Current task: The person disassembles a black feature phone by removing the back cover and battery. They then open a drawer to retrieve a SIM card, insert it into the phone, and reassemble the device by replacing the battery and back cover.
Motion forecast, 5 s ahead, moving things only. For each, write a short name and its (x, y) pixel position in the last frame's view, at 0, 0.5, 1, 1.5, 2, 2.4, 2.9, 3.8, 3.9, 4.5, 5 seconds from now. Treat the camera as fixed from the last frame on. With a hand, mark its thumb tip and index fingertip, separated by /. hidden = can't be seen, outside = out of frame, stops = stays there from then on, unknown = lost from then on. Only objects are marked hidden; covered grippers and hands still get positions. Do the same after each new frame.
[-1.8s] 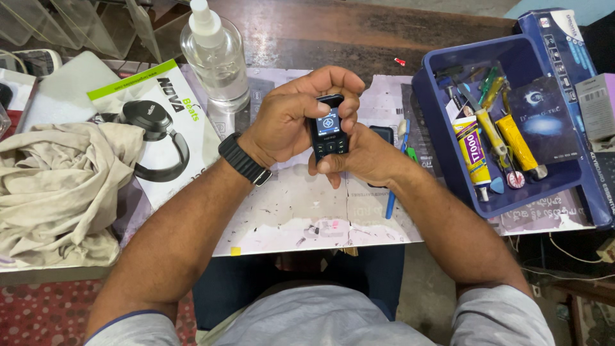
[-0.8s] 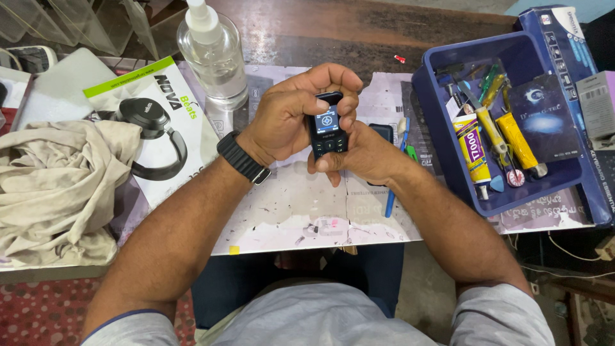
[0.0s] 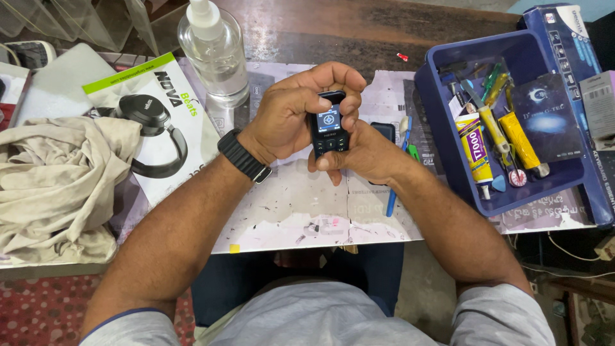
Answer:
black feature phone: (330, 126) (329, 126) (329, 126) (330, 127) (330, 126) (329, 127) (331, 118) (313, 79) (317, 79) (327, 89) (328, 92)
dark phone back cover: (383, 136) (383, 136) (383, 136) (383, 136) (383, 136) (383, 136) (383, 136) (383, 136) (378, 142) (377, 111) (367, 112)
black and white phone battery: hidden hidden hidden hidden hidden hidden hidden (317, 87) (320, 89) (329, 101) (330, 103)
left hand: (321, 105)/(360, 83) (321, 104)/(359, 84) (320, 106)/(359, 85) (322, 105)/(360, 85) (323, 105)/(361, 85) (322, 106)/(361, 84) (324, 93)/(349, 50) (307, 65)/(338, 57) (309, 65)/(342, 59) (349, 101)/(357, 73) (354, 111)/(359, 78)
right hand: (318, 162)/(316, 149) (318, 163)/(317, 152) (318, 162)/(317, 151) (317, 162)/(317, 153) (318, 162)/(318, 152) (317, 162)/(318, 153) (316, 153)/(315, 150) (368, 168)/(389, 150) (371, 163)/(387, 154) (392, 126)/(399, 99) (353, 147)/(403, 103)

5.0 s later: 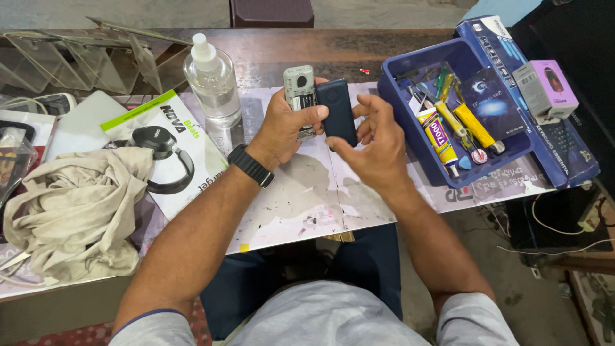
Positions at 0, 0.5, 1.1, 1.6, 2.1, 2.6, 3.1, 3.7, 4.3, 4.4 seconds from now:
black feature phone: (302, 100) (304, 104) (296, 104) (297, 103) (312, 111) (308, 105) (310, 107) (306, 110) (300, 109) (297, 110)
dark phone back cover: (337, 113) (339, 115) (347, 135) (344, 136) (359, 121) (360, 121) (365, 124) (361, 123) (356, 124) (355, 124)
left hand: (325, 110)/(325, 86) (328, 118)/(327, 91) (300, 87)/(319, 87) (316, 108)/(321, 90) (316, 91)/(324, 88) (281, 75)/(318, 89) (287, 79)/(321, 94) (326, 114)/(319, 97) (312, 109)/(317, 95) (307, 105)/(316, 94)
right hand: (330, 142)/(363, 99) (338, 139)/(356, 100) (375, 141)/(344, 129) (371, 142)/(337, 130) (379, 128)/(354, 117) (379, 132)/(357, 116) (388, 132)/(355, 130) (385, 132)/(351, 127) stops

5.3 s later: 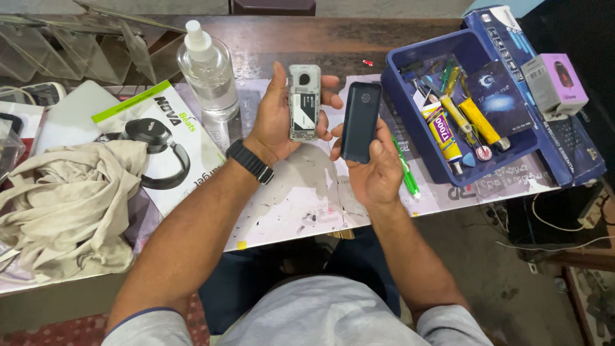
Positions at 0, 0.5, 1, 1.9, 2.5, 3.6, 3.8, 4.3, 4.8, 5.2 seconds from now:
black feature phone: (304, 102) (301, 99) (303, 93) (316, 93) (319, 99) (326, 94) (325, 93) (325, 94) (324, 98) (325, 100)
dark phone back cover: (361, 122) (318, 99) (305, 95) (314, 93) (322, 100) hidden hidden hidden hidden hidden
left hand: (271, 64)/(334, 81) (277, 70)/(324, 81) (299, 71)/(320, 74) (295, 72)/(304, 67) (300, 77)/(317, 63) (307, 80)/(313, 73) (307, 79)/(312, 75) (306, 79)/(312, 77) (309, 80)/(312, 79) (313, 84)/(315, 84)
right hand: (380, 145)/(359, 116) (312, 130)/(332, 95) (299, 127)/(311, 92) (314, 114)/(327, 101) (342, 100)/(327, 98) (350, 97)/(312, 98) (350, 99)/(311, 99) (351, 100)/(313, 99) (340, 113)/(312, 98) (336, 119)/(313, 100)

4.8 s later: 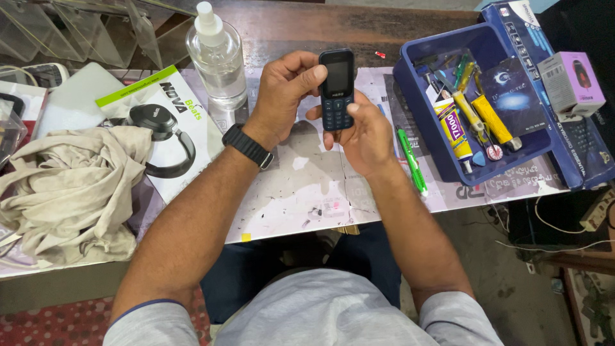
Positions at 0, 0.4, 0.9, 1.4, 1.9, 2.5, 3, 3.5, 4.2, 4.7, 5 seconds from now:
black feature phone: (337, 89) (338, 92) (335, 95) (343, 84) (348, 84) (343, 84) (330, 79) (312, 74) (337, 91) stops
dark phone back cover: hidden hidden hidden (347, 81) (349, 81) (348, 82) (336, 80) (351, 95) hidden hidden hidden
left hand: (323, 70)/(325, 69) (327, 75)/(328, 74) (329, 75)/(333, 75) (330, 86)/(332, 62) (331, 88)/(335, 58) (332, 85)/(326, 51) (330, 86)/(326, 50) (304, 63)/(305, 34) (323, 78)/(331, 64) (331, 94)/(339, 70) (330, 99)/(339, 72)
right hand: (354, 106)/(324, 89) (349, 112)/(325, 91) (333, 107)/(327, 95) (354, 96)/(355, 81) (355, 100)/(359, 80) (348, 101)/(355, 78) (334, 109)/(348, 87) (348, 106)/(364, 87) (349, 113)/(327, 89) (354, 111)/(334, 92) (346, 112)/(333, 102)

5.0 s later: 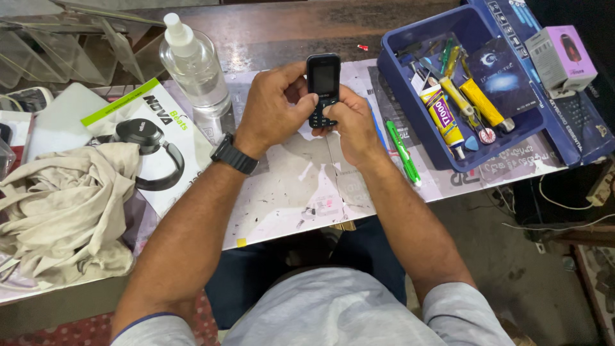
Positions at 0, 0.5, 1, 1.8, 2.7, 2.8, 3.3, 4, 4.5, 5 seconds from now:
black feature phone: (323, 90) (324, 92) (324, 92) (323, 88) (325, 91) (325, 91) (316, 78) (311, 91) (305, 89) (304, 88)
left hand: (311, 98)/(317, 70) (313, 101)/(322, 67) (312, 101)/(322, 71) (310, 99)/(322, 73) (312, 102)/(323, 79) (311, 102)/(322, 75) (320, 92)/(319, 67) (300, 79)/(317, 102) stops
right hand: (330, 110)/(316, 101) (330, 109)/(314, 100) (330, 109)/(315, 99) (335, 111)/(314, 92) (339, 108)/(316, 97) (338, 110)/(316, 97) (317, 100)/(317, 75) (316, 111)/(322, 88) (309, 117)/(315, 89) (310, 118)/(314, 89)

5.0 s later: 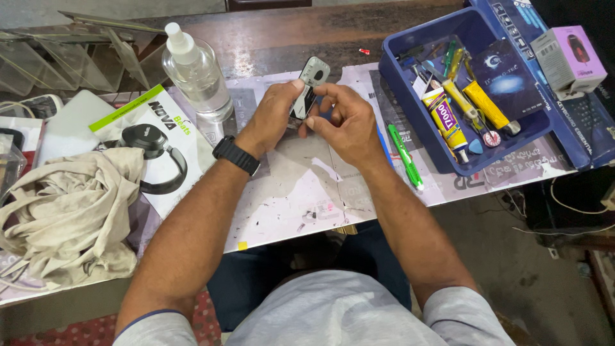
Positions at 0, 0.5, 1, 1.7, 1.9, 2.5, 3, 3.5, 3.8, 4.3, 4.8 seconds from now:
black feature phone: (307, 92) (313, 95) (314, 94) (314, 98) (306, 95) (279, 82) (277, 81) (276, 79) (284, 81) (284, 83) (276, 83)
dark phone back cover: hidden hidden hidden (325, 118) (325, 118) (325, 118) (320, 109) (279, 87) (282, 91) (287, 87) (279, 86)
black and white phone battery: (303, 102) (307, 105) (310, 104) (312, 112) (317, 106) (321, 178) stops
left hand: (299, 81)/(315, 104) (303, 82)/(315, 107) (304, 84)/(319, 107) (305, 87)/(317, 114) (294, 80)/(318, 96) (261, 65)/(297, 75) (255, 60)/(296, 71) (260, 64)/(298, 66) (292, 78)/(304, 77) (288, 71)/(306, 83) (271, 69)/(297, 69)
right hand: (312, 122)/(316, 93) (304, 131)/(314, 116) (311, 123)/(320, 96) (313, 120)/(328, 110) (324, 112)/(335, 97) (322, 126)/(335, 103) (330, 122)/(338, 100) (290, 104)/(299, 79) (294, 113)/(295, 83) (287, 117)/(297, 82) (288, 110)/(302, 89)

